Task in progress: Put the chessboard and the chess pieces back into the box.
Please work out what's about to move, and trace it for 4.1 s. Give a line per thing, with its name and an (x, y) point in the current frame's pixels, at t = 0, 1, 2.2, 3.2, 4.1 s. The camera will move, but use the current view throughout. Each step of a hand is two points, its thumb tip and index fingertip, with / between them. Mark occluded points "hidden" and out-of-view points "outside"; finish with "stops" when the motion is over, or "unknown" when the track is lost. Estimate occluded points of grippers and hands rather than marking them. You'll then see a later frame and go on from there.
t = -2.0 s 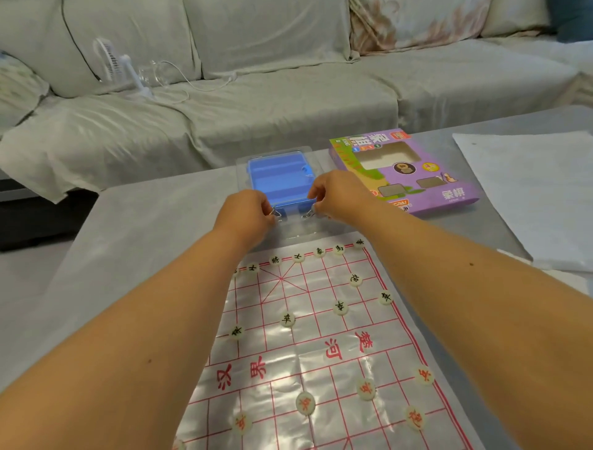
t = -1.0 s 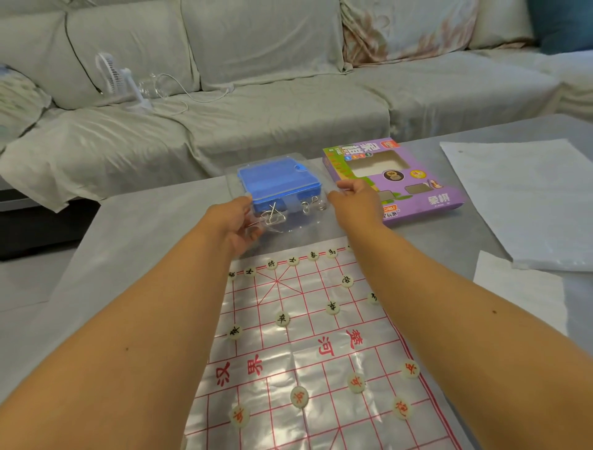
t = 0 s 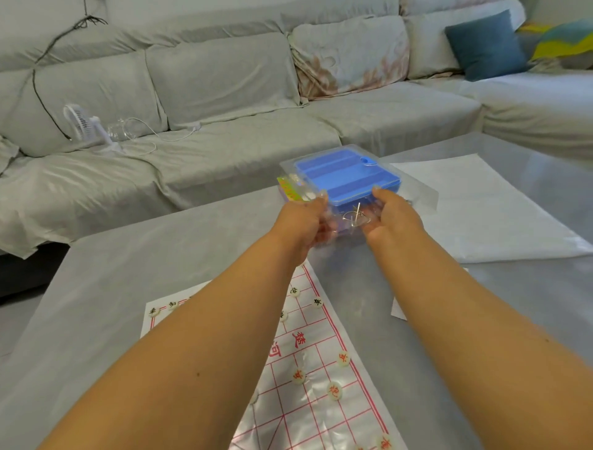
clear plastic tray with blue case: (350, 183) (431, 206) (398, 254) (405, 255) (402, 250)
purple cardboard chess box: (296, 188) (296, 188) (333, 190) (328, 198) (336, 197)
left hand: (324, 196)/(329, 209) (313, 249)/(320, 236) (309, 209)/(321, 198) (307, 240)/(317, 208) (320, 221)/(337, 191)
right hand: (366, 191)/(366, 189) (454, 216)/(456, 212) (432, 256)/(435, 256) (443, 256)/(445, 257) (427, 258)/(430, 255)

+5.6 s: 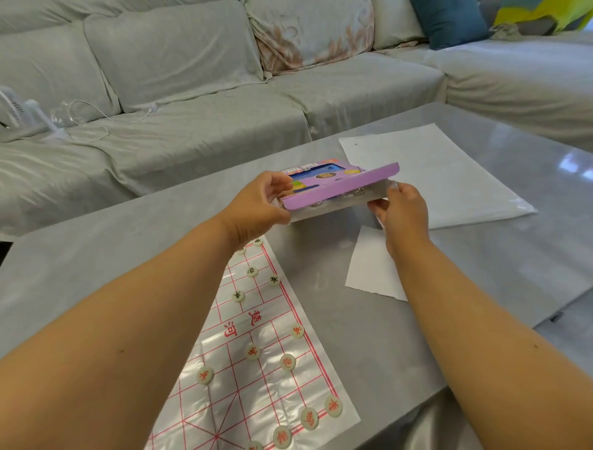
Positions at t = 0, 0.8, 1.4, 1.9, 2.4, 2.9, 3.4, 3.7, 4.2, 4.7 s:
purple cardboard chess box: (329, 184) (324, 182) (324, 168) (319, 163) (319, 172) (318, 173) (315, 176) stops
left hand: (294, 222)/(294, 185) (284, 202)/(283, 183) (280, 194)/(274, 162) (278, 177)/(269, 150) (284, 185)/(271, 161) (283, 189)/(270, 161) (282, 189)/(271, 167) (277, 187)/(264, 167) (280, 191)/(269, 167) (280, 194)/(269, 171)
right hand: (391, 183)/(381, 183) (366, 179)/(381, 167) (363, 167)/(373, 132) (365, 163)/(373, 131) (360, 176)/(366, 152) (357, 176)/(370, 145) (359, 172)/(366, 153) (356, 170)/(372, 152) (358, 168)/(369, 148) (340, 184)/(361, 155)

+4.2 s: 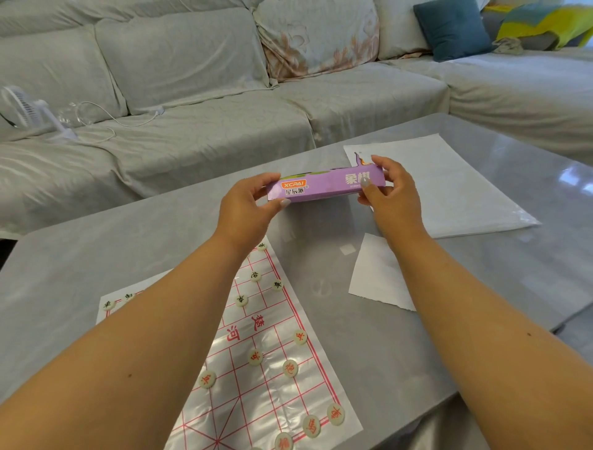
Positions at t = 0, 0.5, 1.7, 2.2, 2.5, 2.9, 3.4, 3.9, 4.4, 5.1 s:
clear plastic tray with blue case: hidden hidden (325, 170) (254, 185) (221, 191) (183, 197) stops
purple cardboard chess box: (325, 184) (323, 185) (337, 182) (261, 190) (225, 198) (186, 200) stops
white glossy plastic bag: (443, 187) (443, 187) (443, 187) (443, 187) (443, 187) (443, 187) (443, 187) (443, 187) (429, 184) (373, 248)
left hand: (287, 197)/(277, 173) (286, 200)/(276, 177) (307, 202)/(299, 191) (203, 214)/(189, 212) (183, 224)/(178, 222) (161, 235)/(146, 224) (166, 227)/(143, 224) (257, 192)/(258, 206) (300, 201)/(303, 211) (329, 226)/(325, 207)
right hand: (364, 176)/(375, 157) (346, 192)/(367, 164) (324, 186)/(346, 194) (308, 178)/(304, 180) (270, 187)/(273, 196) (242, 206)/(231, 200) (243, 202)/(250, 189) (367, 212)/(389, 206) (389, 207)/(390, 204) (341, 223)/(348, 230)

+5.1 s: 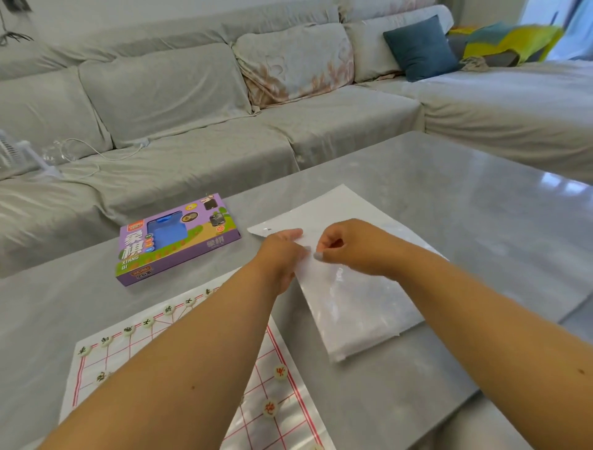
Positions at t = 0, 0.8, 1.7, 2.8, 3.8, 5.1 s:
white glossy plastic bag: (350, 274) (326, 221) (257, 194) (224, 231) (220, 211) (215, 211)
left hand: (307, 253)/(303, 233) (273, 182)/(275, 140) (168, 238)/(160, 221) (16, 331)/(4, 276) (18, 308)/(40, 303) (48, 346)/(32, 252)
right hand: (314, 253)/(322, 259) (415, 184)/(404, 164) (201, 17)/(223, 21) (212, 275)/(199, 223) (228, 122)/(230, 172) (168, 306)/(164, 224)

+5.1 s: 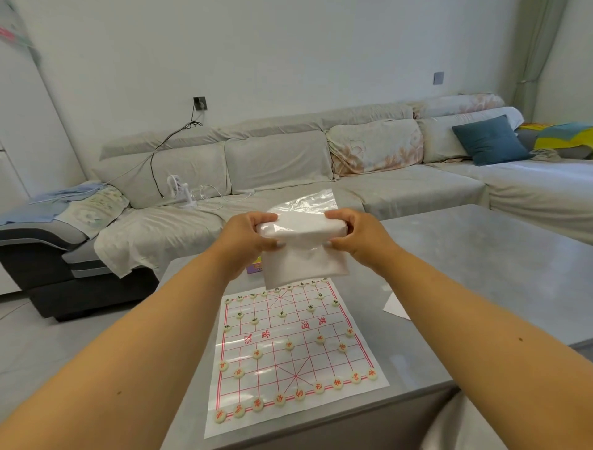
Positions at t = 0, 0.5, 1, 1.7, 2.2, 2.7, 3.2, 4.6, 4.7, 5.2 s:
white glossy plastic bag: (304, 241) (300, 246) (302, 249) (302, 244) (297, 253) (308, 267) (309, 250) (334, 276) (336, 279) (333, 292)
white paper tissue: (396, 305) (396, 305) (396, 305) (396, 305) (396, 305) (396, 305) (396, 305) (396, 305) (396, 305) (397, 278)
left hand: (285, 247)/(279, 217) (275, 242)/(275, 214) (276, 243)/(279, 230) (263, 251)/(280, 230) (279, 249)/(280, 232) (306, 265)/(303, 258) (296, 235)/(300, 246) (327, 264)/(326, 256) (328, 268)/(328, 261) (329, 281)/(324, 279)
right hand: (324, 244)/(324, 215) (319, 252)/(328, 215) (325, 243)/(324, 229) (340, 186)/(312, 207) (319, 256)/(310, 226) (313, 229)/(324, 208) (312, 240)/(323, 231) (369, 249)/(366, 260) (385, 270)/(395, 278) (403, 295)/(409, 305)

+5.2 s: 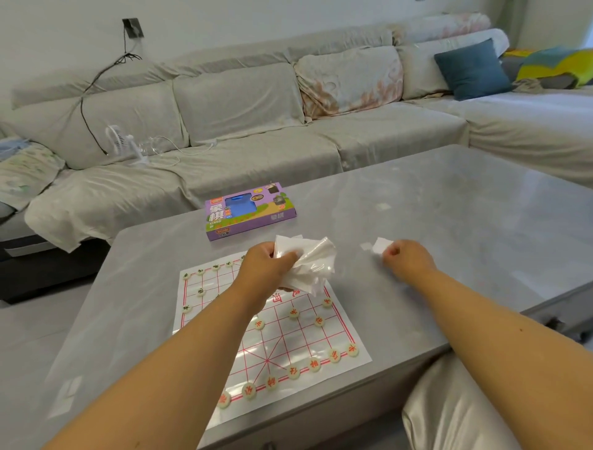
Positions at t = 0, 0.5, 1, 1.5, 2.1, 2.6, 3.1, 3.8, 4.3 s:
white glossy plastic bag: (306, 263) (288, 262) (289, 269) (284, 276) (176, 304) outside outside outside outside
white paper tissue: (383, 247) (286, 264) (279, 270) (267, 289) (109, 321) outside outside outside outside
left hand: (300, 251)/(294, 248) (267, 230)/(280, 237) (268, 247)/(274, 244) (267, 236)/(277, 241) (133, 264)/(120, 252) outside outside outside outside
right hand: (385, 255)/(392, 266) (292, 251)/(297, 252) (294, 237)/(286, 223) (270, 291)/(271, 257) (179, 291)/(178, 278) (3, 376)/(28, 352) outside outside outside

